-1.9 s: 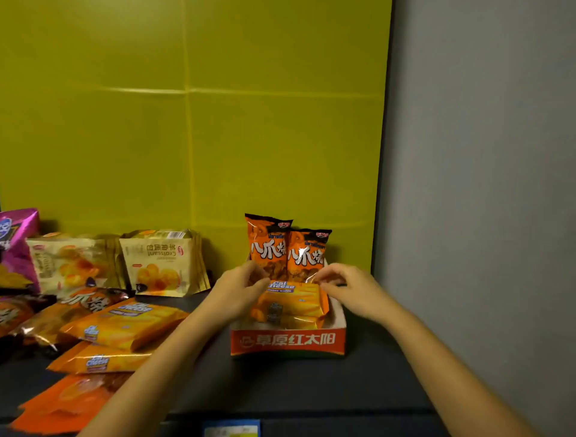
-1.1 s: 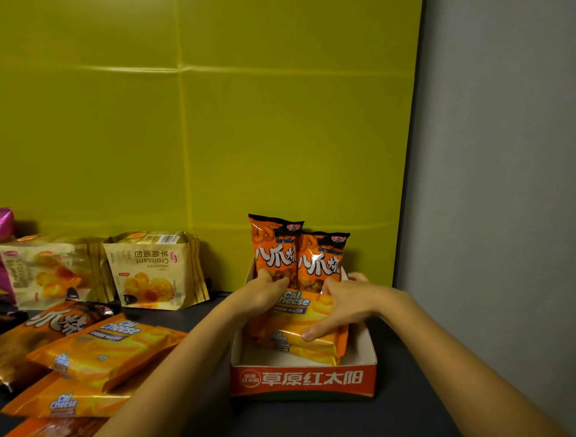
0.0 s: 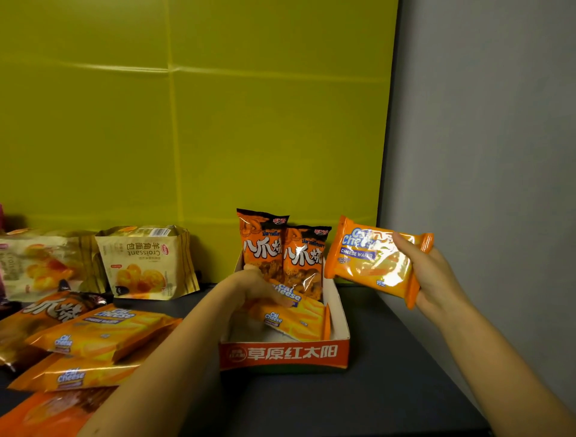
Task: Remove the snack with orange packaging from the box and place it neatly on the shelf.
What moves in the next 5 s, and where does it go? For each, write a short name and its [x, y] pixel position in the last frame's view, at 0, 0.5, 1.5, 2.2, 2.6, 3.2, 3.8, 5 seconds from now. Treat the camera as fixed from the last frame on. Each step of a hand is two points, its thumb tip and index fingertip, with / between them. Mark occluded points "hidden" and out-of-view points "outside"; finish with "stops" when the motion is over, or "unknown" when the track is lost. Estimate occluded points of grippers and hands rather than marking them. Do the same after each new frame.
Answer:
orange Cal Cheese wafer pack: [378, 260] [304, 241] outside outside outside outside outside outside
orange Cal Cheese wafer pack: [290, 314] [169, 232] hidden outside outside outside outside outside
left hand: [292, 303]/[260, 276] [168, 222]/[161, 215] unknown
right hand: [391, 234]/[385, 233] [316, 211]/[312, 211] outside outside outside outside outside outside

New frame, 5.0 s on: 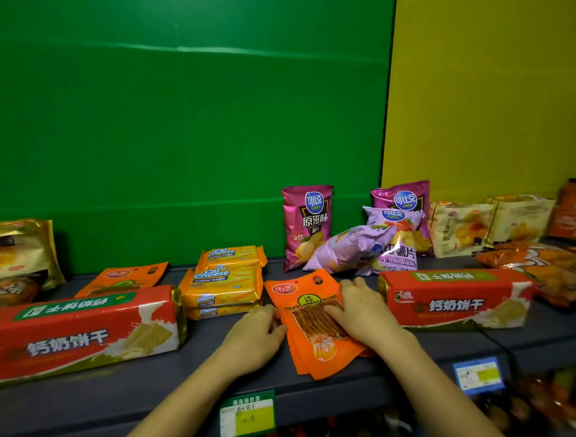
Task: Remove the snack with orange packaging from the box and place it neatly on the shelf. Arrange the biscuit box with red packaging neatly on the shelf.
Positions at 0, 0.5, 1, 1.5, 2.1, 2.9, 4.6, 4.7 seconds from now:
orange spicy strip packet: [317, 320] [318, 316] [320, 312] [252, 250] [125, 219] [77, 278] [130, 329] [130, 329]
orange spicy strip packet: [299, 362] [285, 342] [228, 254] [69, 203] [117, 277] hidden hidden hidden
red biscuit box: [85, 333] [85, 333] [85, 333] [85, 333] [85, 333] [85, 333] [229, 322] [236, 330]
red biscuit box: [455, 299] [455, 299] [455, 299] [455, 299] hidden hidden [484, 316] [488, 320]
left hand: [286, 320]/[283, 318] [288, 319]/[287, 301] [211, 262]/[210, 232] [11, 213]/[20, 194] [67, 276]/[70, 274] [56, 270]/[65, 271] [199, 377]/[184, 318] [220, 402]/[183, 319]
right hand: [324, 301]/[340, 286] [339, 293]/[338, 277] [332, 269]/[326, 268] [275, 215]/[271, 213] [192, 210]/[179, 212] [142, 265]/[137, 259] [526, 332]/[490, 268] [524, 330]/[500, 274]

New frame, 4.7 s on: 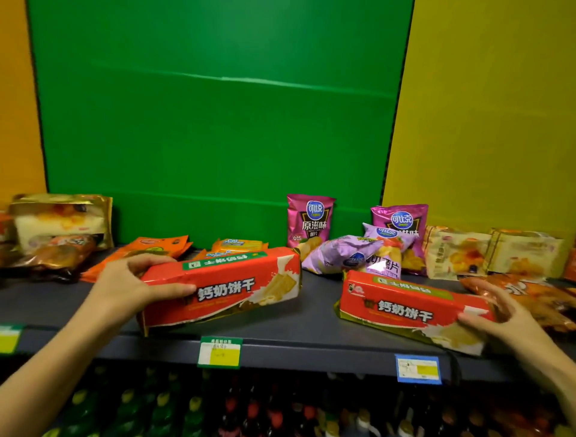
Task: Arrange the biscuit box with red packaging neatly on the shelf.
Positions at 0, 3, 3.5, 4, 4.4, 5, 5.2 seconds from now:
red biscuit box: [221, 287] hidden hidden outside outside outside outside
red biscuit box: [416, 312] outside outside outside stops
right hand: [449, 328]/[450, 285] outside outside outside outside outside outside

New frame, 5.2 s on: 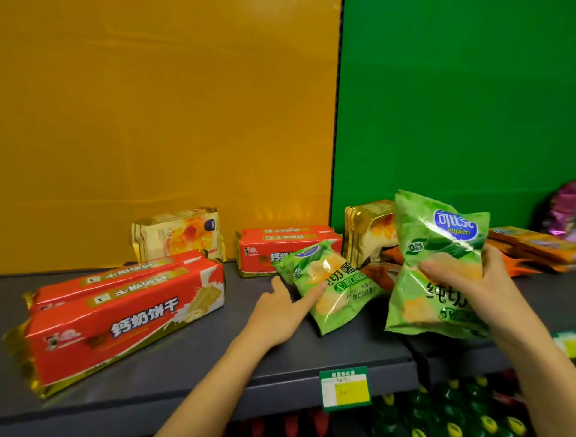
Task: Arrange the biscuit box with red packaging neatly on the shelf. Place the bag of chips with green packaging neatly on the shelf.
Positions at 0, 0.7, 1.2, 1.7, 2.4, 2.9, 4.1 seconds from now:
green chip bag: [441, 268] [461, 279] outside outside outside outside outside
green chip bag: [328, 286] [318, 283] [430, 214] outside outside outside outside
left hand: [326, 286]/[281, 276] [329, 292]/[315, 279] [444, 232]/[415, 202] outside outside outside outside
right hand: [422, 268]/[453, 231] [447, 283]/[476, 248] outside outside outside outside outside

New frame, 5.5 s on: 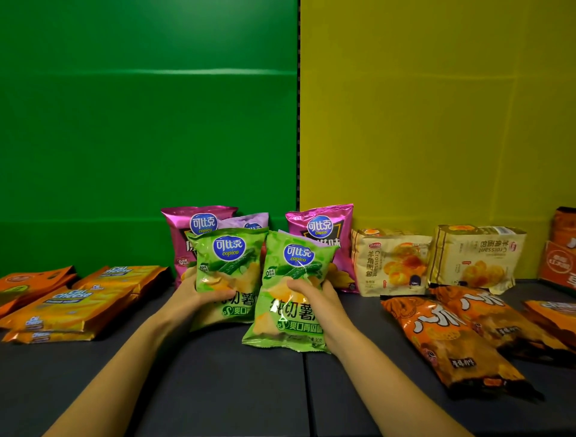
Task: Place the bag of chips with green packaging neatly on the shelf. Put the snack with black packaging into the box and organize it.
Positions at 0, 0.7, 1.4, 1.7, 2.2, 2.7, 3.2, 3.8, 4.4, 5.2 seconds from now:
green chip bag: [290, 291] [298, 296] [301, 308] stops
green chip bag: [227, 276] [228, 288] [230, 275] stops
orange and black snack bag: [453, 344] [453, 344] [453, 344] [453, 344] [454, 336] [441, 324] [528, 226] outside outside outside
orange and black snack bag: [500, 323] [500, 323] [500, 323] [500, 323] [496, 318] [484, 323] outside outside outside outside
left hand: [237, 300]/[233, 273] [237, 295]/[215, 265] [281, 303]/[272, 304] [451, 361]/[404, 339] [502, 340]/[438, 339] [511, 353]/[410, 308] outside/[490, 212] outside outside outside
right hand: [286, 281]/[299, 272] [285, 283]/[330, 260] [344, 280]/[364, 254] [479, 280]/[464, 266] [484, 299]/[486, 287] [456, 330]/[468, 275] outside outside outside outside

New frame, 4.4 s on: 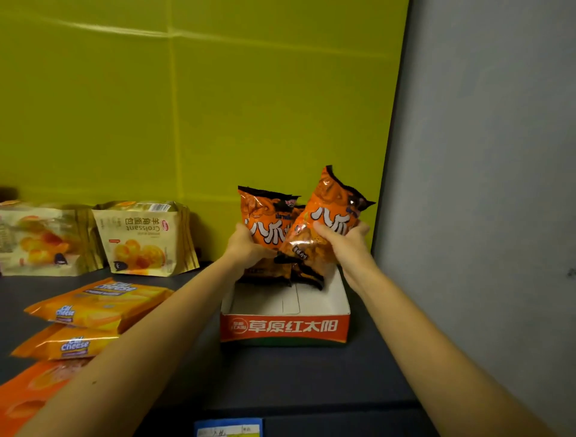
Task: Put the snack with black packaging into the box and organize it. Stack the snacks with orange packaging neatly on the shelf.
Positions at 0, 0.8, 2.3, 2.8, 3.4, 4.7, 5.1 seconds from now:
orange and black snack bag: [268, 234] [261, 237] [227, 246] [227, 246] hidden hidden hidden
orange and black snack bag: [324, 227] [307, 247] [210, 256] [210, 256] [210, 256] hidden hidden
orange Cal Cheese wafer pack: [101, 303] [101, 303] [118, 299] [140, 268] [1, 245] outside outside
orange Cal Cheese wafer pack: [72, 342] [72, 342] [95, 341] [101, 319] outside outside outside
left hand: [275, 257]/[255, 231] [275, 251]/[235, 216] [81, 332]/[91, 329] [87, 319]/[106, 289] outside outside outside
right hand: [314, 224]/[342, 219] [292, 245]/[333, 212] [131, 294]/[153, 306] [151, 272]/[170, 267] [15, 248]/[29, 242] outside outside

